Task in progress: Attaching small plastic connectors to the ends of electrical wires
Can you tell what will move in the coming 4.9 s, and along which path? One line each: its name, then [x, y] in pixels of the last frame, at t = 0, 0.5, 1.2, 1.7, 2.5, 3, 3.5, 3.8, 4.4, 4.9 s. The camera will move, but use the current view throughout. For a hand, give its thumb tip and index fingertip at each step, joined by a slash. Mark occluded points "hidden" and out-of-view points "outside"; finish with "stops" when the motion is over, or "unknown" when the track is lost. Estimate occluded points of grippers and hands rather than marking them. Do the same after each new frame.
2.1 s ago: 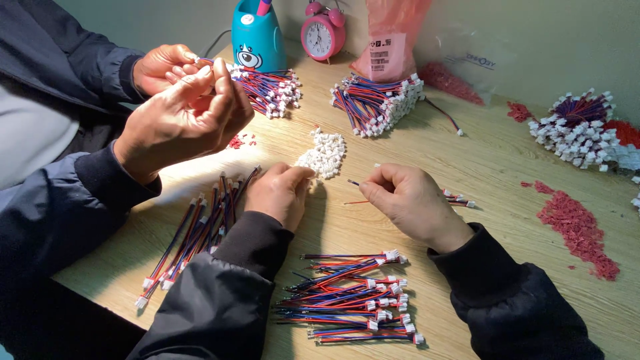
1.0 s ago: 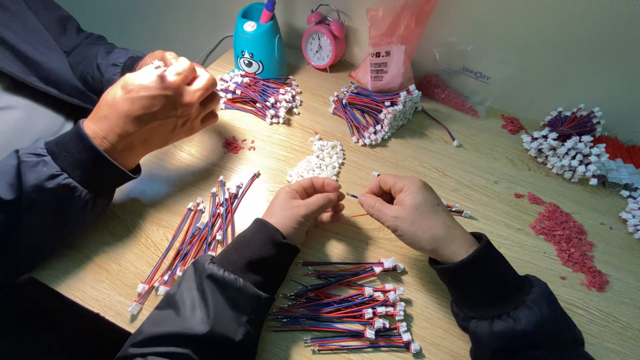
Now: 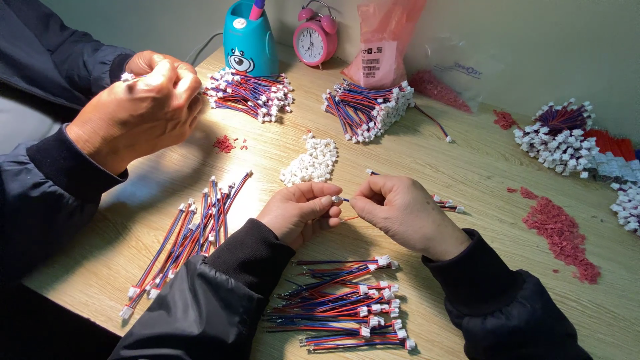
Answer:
red, blue and black wire set with white plug: [351, 204] [353, 206] [352, 207] [352, 208] [343, 198] [343, 196] [345, 198] [346, 198] [359, 195] [398, 216]
small white plastic connector: [337, 200] [340, 203] [340, 201] [341, 204] [335, 197] [332, 194] [334, 197] [334, 197] [345, 192] [380, 212]
left hand: [332, 200]/[337, 191] [337, 203]/[342, 193] [336, 200]/[337, 188] [336, 202]/[333, 185] [332, 195]/[326, 178] [330, 196]/[327, 180] [333, 199]/[330, 182] [333, 198]/[330, 181] [335, 195]/[329, 180] [338, 196]/[336, 182]
right hand: [353, 203]/[355, 210] [357, 205]/[359, 211] [355, 206]/[360, 212] [356, 207]/[363, 214] [345, 197]/[342, 197] [341, 208]/[341, 208] [351, 200]/[355, 204] [352, 199]/[356, 205] [360, 201]/[361, 199] [395, 200]/[403, 190]

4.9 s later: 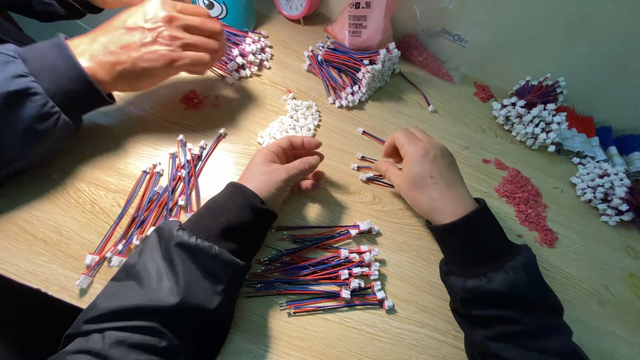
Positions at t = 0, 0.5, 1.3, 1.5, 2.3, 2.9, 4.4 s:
red, blue and black wire set with white plug: [381, 181] [394, 175] hidden hidden hidden hidden hidden
red, blue and black wire set with white plug: [320, 227] [324, 218] [351, 184] [354, 169] [328, 166] [325, 159] [324, 161]
left hand: [320, 161]/[318, 146] [323, 162]/[324, 150] [340, 180]/[343, 185] [318, 168]/[318, 171] [323, 166]/[322, 165] [316, 158]/[313, 157] [315, 157]/[314, 159]
right hand: [379, 166]/[387, 155] [355, 226]/[357, 222] [350, 185]/[360, 198] [396, 173]/[404, 187] [332, 167]/[332, 178] [336, 164]/[334, 171] [331, 164]/[330, 167]

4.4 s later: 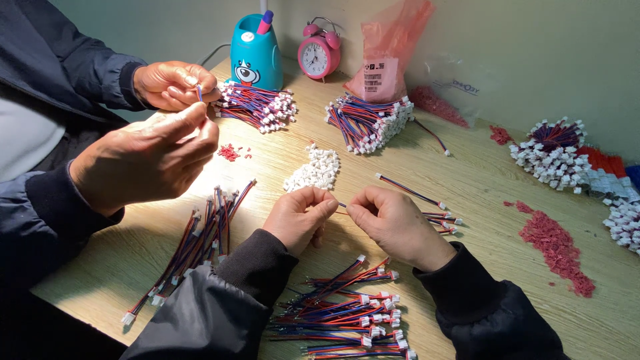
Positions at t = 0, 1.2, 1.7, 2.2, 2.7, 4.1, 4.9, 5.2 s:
red, blue and black wire set with white plug: [344, 206] [350, 207] [348, 211] [349, 213] [349, 214] [348, 221] [342, 209] [347, 210]
left hand: [336, 202]/[334, 204] [290, 170]/[291, 165] [303, 206]/[300, 198] [330, 200]/[325, 191] [331, 206]/[331, 197] [340, 219]/[334, 200] [332, 207]/[329, 191] [333, 210]/[332, 192]

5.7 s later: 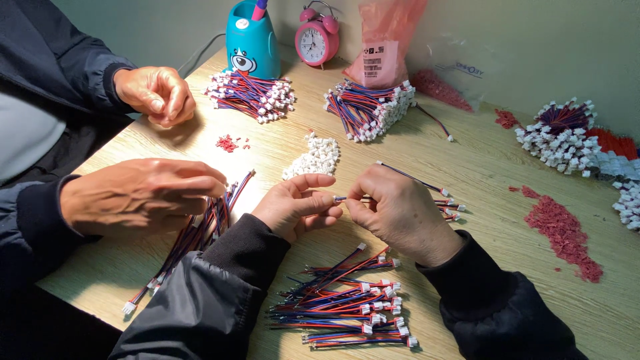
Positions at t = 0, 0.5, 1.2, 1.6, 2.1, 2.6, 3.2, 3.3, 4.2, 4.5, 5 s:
red, blue and black wire set with white plug: [347, 199] [348, 199] [392, 197] [407, 202] hidden hidden hidden hidden hidden hidden hidden
small white plastic connector: [334, 198] [336, 198] [375, 198] [374, 199] hidden hidden hidden hidden hidden hidden hidden
red, blue and black wire set with white plug: [333, 268] [333, 268] [333, 268] [335, 265] [359, 217] [360, 204] [347, 203] [349, 200] [345, 209] [354, 208] [351, 213]
left hand: [333, 201]/[332, 182] [333, 201]/[332, 182] [330, 193]/[330, 175] [334, 193]/[336, 178] [357, 228]/[356, 222] [335, 211]/[336, 213] [338, 195]/[338, 202] [334, 192]/[337, 200] [337, 203]/[338, 202] [295, 171]/[298, 166] [294, 191]/[305, 187]
right hand: [349, 203]/[356, 207] [349, 199]/[357, 206] [384, 205]/[386, 194] [360, 253]/[362, 246] [362, 215]/[357, 209] [391, 192]/[386, 178] [358, 206]/[353, 209] [361, 202]/[359, 206] [348, 210]/[346, 211] [356, 205]/[354, 206] [355, 211]/[352, 212]

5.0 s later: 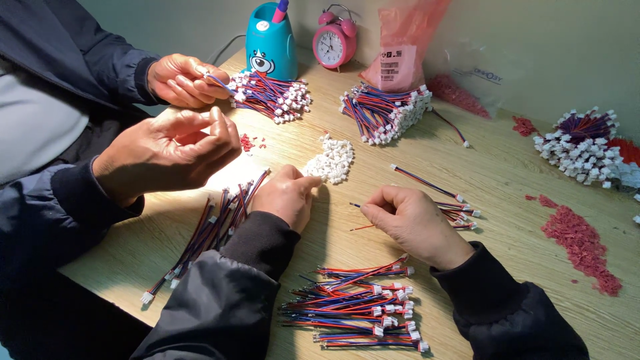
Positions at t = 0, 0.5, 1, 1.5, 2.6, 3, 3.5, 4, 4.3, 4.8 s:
red, blue and black wire set with white plug: [364, 214] [363, 215] [365, 211] [363, 210] [362, 210] [364, 208] [364, 206] [363, 206] [367, 202] [360, 194]
left hand: [307, 191]/[318, 187] [326, 198]/[326, 195] [347, 189]/[347, 190] [348, 189]/[350, 198] [353, 193]/[350, 201] [351, 191]/[352, 197] [351, 196]/[352, 197] [350, 195]/[354, 199] [344, 191]/[349, 195] [345, 187]/[348, 190]
right hand: [368, 212]/[365, 213] [366, 214]/[362, 215] [368, 208]/[366, 209] [367, 206]/[364, 209] [365, 210]/[366, 215] [368, 207]/[367, 210] [368, 203]/[367, 206] [371, 202]/[368, 208] [369, 197]/[368, 201] [364, 192]/[364, 196]

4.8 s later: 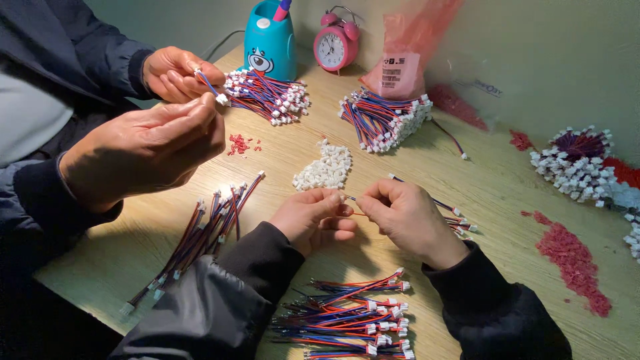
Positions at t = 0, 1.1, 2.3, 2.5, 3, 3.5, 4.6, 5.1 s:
right hand: [363, 204]/[363, 208] [361, 206]/[363, 211] [362, 205]/[364, 210] [361, 205]/[364, 211] [364, 207]/[365, 212] [363, 208]/[363, 214] [353, 199]/[348, 202] [359, 203]/[364, 207]

